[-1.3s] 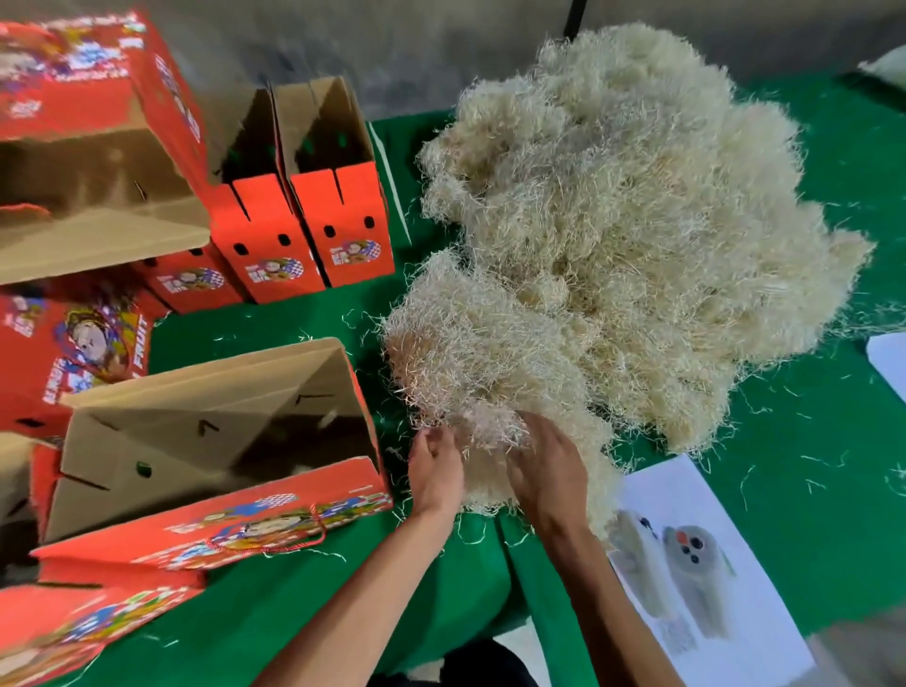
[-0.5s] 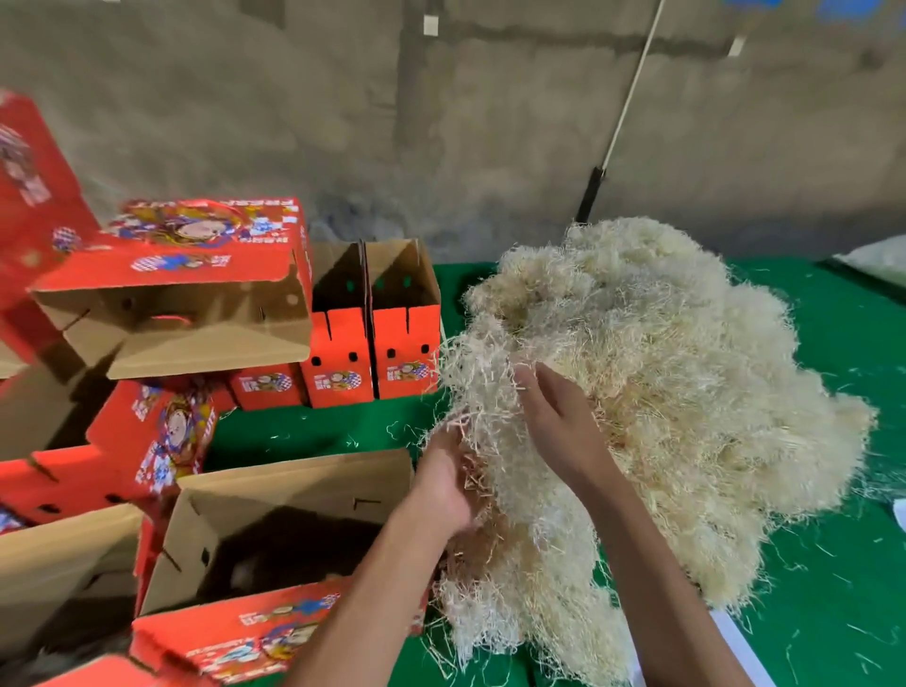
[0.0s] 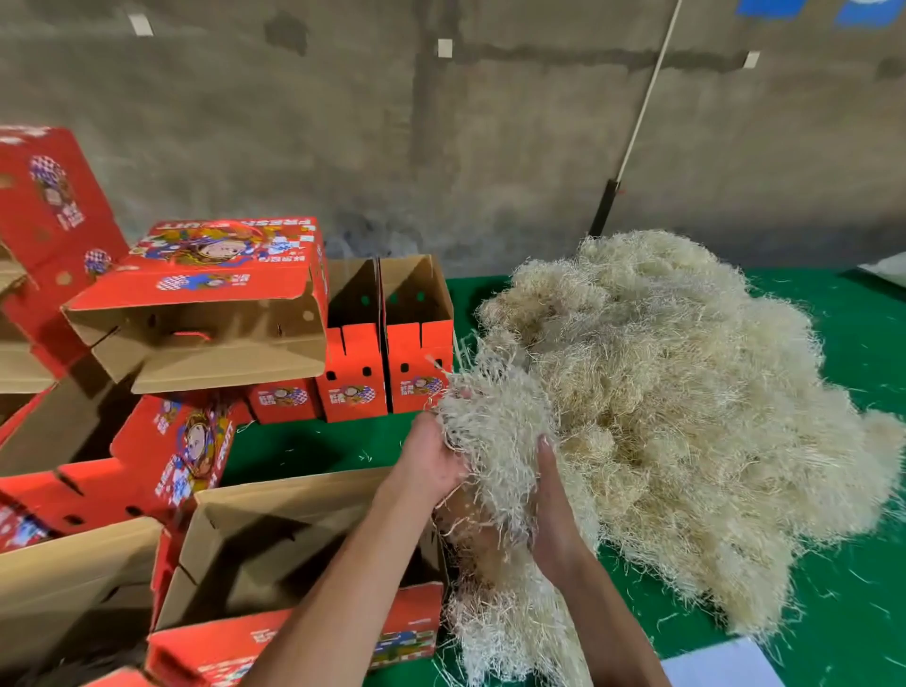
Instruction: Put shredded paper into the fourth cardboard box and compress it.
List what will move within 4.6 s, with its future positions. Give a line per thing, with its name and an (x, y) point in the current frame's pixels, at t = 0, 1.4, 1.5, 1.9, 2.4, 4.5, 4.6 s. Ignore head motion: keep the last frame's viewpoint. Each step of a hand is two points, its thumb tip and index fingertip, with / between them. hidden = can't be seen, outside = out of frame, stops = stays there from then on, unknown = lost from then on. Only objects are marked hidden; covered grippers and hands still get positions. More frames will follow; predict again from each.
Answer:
large clump of shredded paper: (495, 432) (441, 416) (428, 415) (359, 372) (354, 321) hidden (247, 206)
left hand: (467, 410)/(484, 410) (427, 382)/(433, 393) (412, 373)/(425, 388) (301, 335)/(339, 339) (296, 285)/(336, 295) unknown
right hand: (540, 440)/(524, 426) (556, 526)/(564, 512) (557, 528)/(560, 511) (584, 549)/(586, 536) (400, 460)/(436, 379) (342, 407)/(357, 377) (292, 438)/(319, 359)

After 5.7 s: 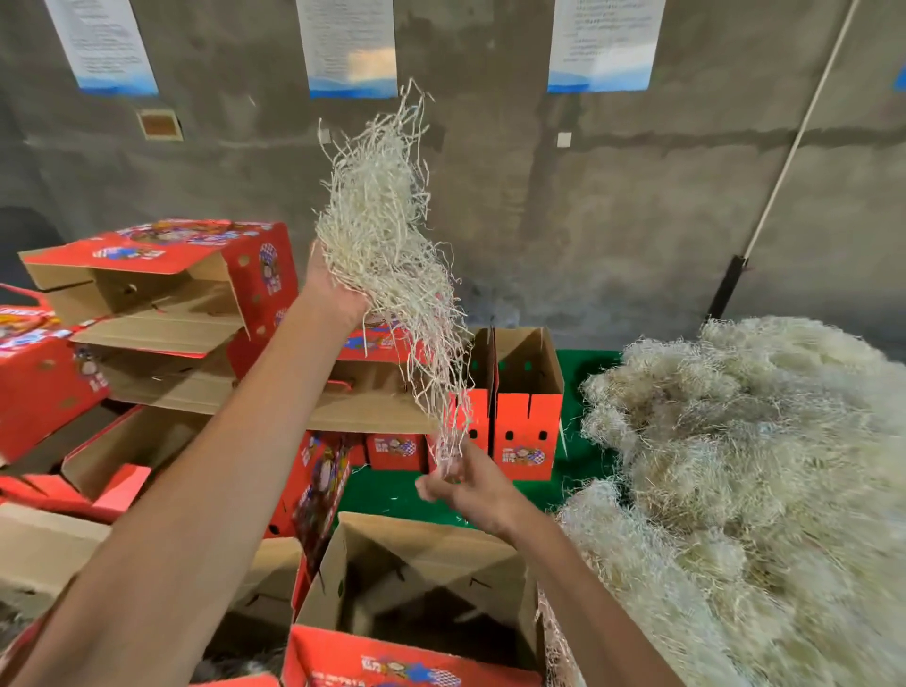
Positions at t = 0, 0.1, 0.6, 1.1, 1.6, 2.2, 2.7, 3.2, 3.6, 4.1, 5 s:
large clump of shredded paper: (385, 248) (378, 258) (340, 270) (407, 405) (428, 574) (444, 529) (437, 364) (414, 405) (421, 356) (437, 377) (419, 371)
left hand: (333, 230)/(363, 231) (326, 238)/(358, 235) (297, 262)/(328, 267) (376, 360)/(413, 376) (414, 554)/(404, 551) (419, 474)/(419, 483) (361, 464)/(423, 488) (420, 394)/(404, 394) (399, 350)/(415, 343) (414, 335)/(398, 365) (317, 330)/(339, 336)
right hand: (422, 483)/(438, 444) (446, 467)/(467, 440) (586, 502)/(593, 524) (490, 472)/(512, 431) (420, 548)/(453, 519) (455, 480)/(458, 476) (484, 345)/(471, 339) (443, 400)/(427, 393) (451, 351)/(437, 350) (466, 328)/(464, 364) (556, 311)/(521, 328)

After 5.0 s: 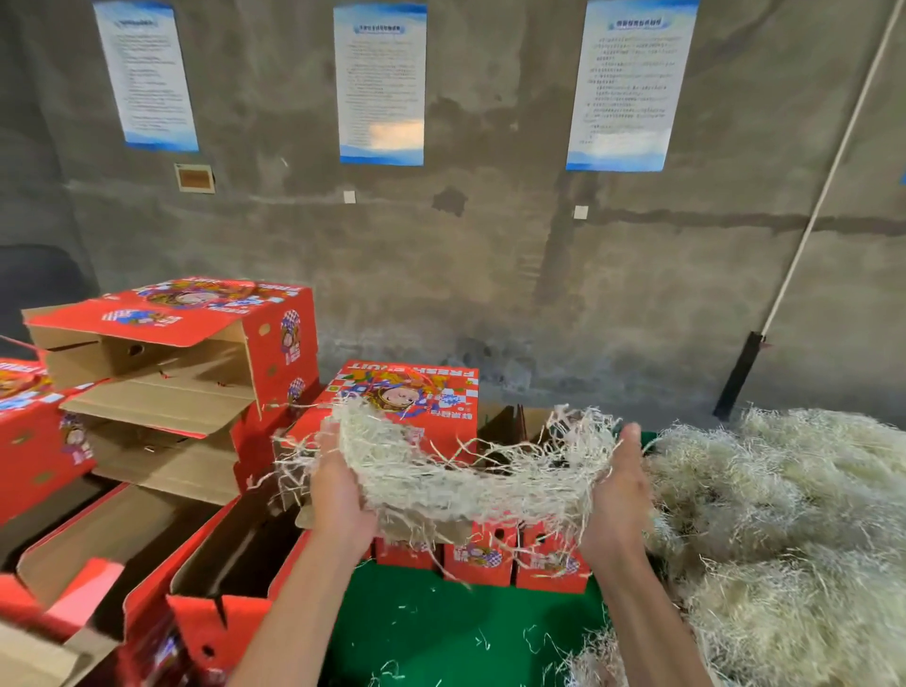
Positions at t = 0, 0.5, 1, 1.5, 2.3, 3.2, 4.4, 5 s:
large clump of shredded paper: (460, 482) (480, 523) (502, 459) (486, 507) (485, 520) (506, 497) stops
left hand: (342, 424)/(365, 427) (452, 476)/(460, 476) (491, 451)/(488, 445) (422, 437)/(413, 484) (455, 422)/(472, 431) (485, 421)/(488, 447) (437, 430)/(438, 456) (397, 420)/(402, 453)
right hand: (632, 423)/(581, 435) (519, 438)/(509, 446) (503, 456)/(483, 475) (582, 451)/(566, 494) (517, 437)/(506, 437) (542, 423)/(539, 479) (598, 436)/(579, 485) (645, 432)/(594, 453)

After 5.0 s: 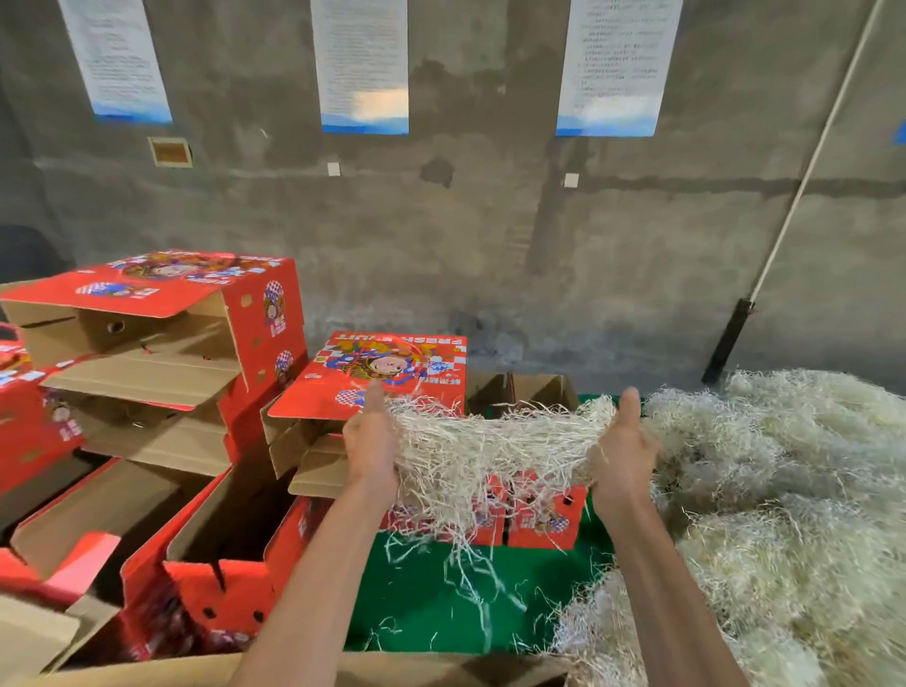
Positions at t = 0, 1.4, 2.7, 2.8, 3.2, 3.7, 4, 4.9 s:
large clump of shredded paper: (488, 453) (478, 455) outside outside outside outside outside outside
left hand: (382, 383)/(389, 416) (450, 445)/(452, 444) (402, 681)/(383, 647) outside/(372, 668) outside outside outside outside
right hand: (627, 386)/(578, 409) (526, 405)/(518, 456) (489, 663)/outside outside outside outside outside outside

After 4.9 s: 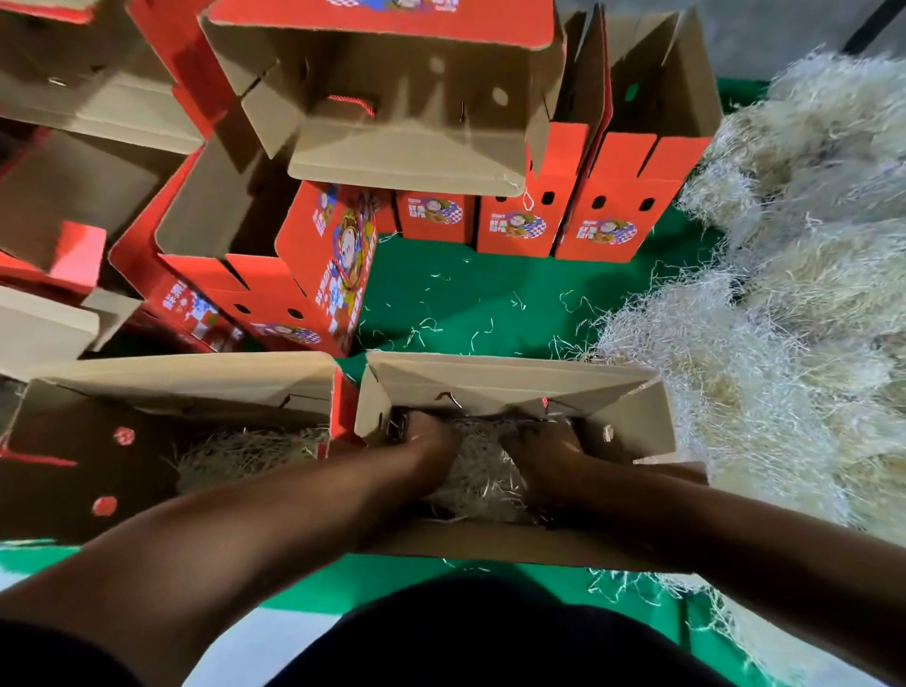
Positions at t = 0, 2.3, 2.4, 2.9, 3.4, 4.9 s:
large clump of shredded paper: (478, 475) (493, 485) (493, 489) (474, 478) (495, 482) (492, 480)
left hand: (428, 434)/(455, 432) (441, 483)/(443, 470) (450, 484)/(447, 468) (421, 441)/(424, 432) (463, 469)/(457, 470) (456, 446)/(449, 449)
right hand: (523, 477)/(515, 442) (502, 464)/(512, 459) unknown

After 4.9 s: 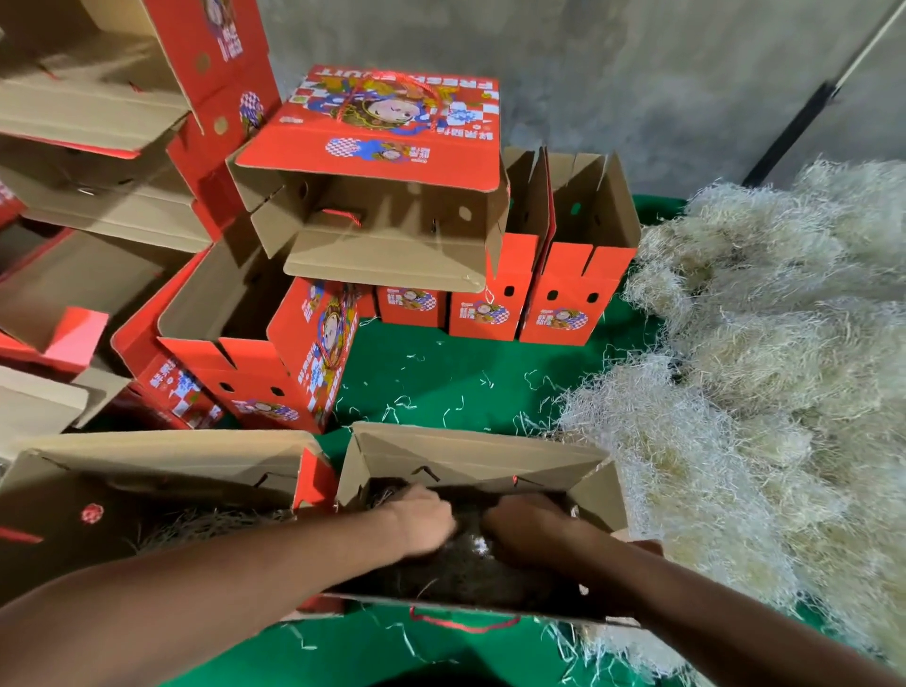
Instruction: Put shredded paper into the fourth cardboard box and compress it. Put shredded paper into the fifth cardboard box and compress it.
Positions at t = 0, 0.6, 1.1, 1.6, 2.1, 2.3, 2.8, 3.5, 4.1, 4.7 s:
large clump of shredded paper: (460, 559) (453, 557) (495, 560) (495, 560) (384, 567) (347, 565) (293, 546) (314, 540) (314, 540) hidden
open red cardboard fruit box: (481, 524) (481, 524) (481, 524) (462, 545) (332, 571) (276, 577) (159, 631) outside stops
open red cardboard fruit box: (163, 517) (163, 517) (163, 517) (163, 517) outside outside outside hidden hidden hidden
small clump of shredded paper: hidden hidden hidden hidden (516, 613) (516, 613) (516, 613) (471, 546) (479, 510) (559, 252)
left hand: (426, 525)/(419, 529) (421, 529)/(422, 512) (589, 463)/(602, 433) (552, 442)/(566, 451) (445, 441)/(470, 432) (407, 432)/(438, 420) (341, 431)/(388, 426) (396, 382)/(415, 397) (429, 374)/(446, 362) (326, 241)/(267, 239)
right hand: (497, 537)/(504, 536) (514, 543)/(509, 533) (660, 428)/(641, 431) (571, 494)/(562, 524) (479, 491)/(470, 514) (445, 490)/(438, 510) (387, 479)/(377, 504) (433, 586)/(460, 490) (470, 458)/(481, 445) (536, 220)/(563, 227)

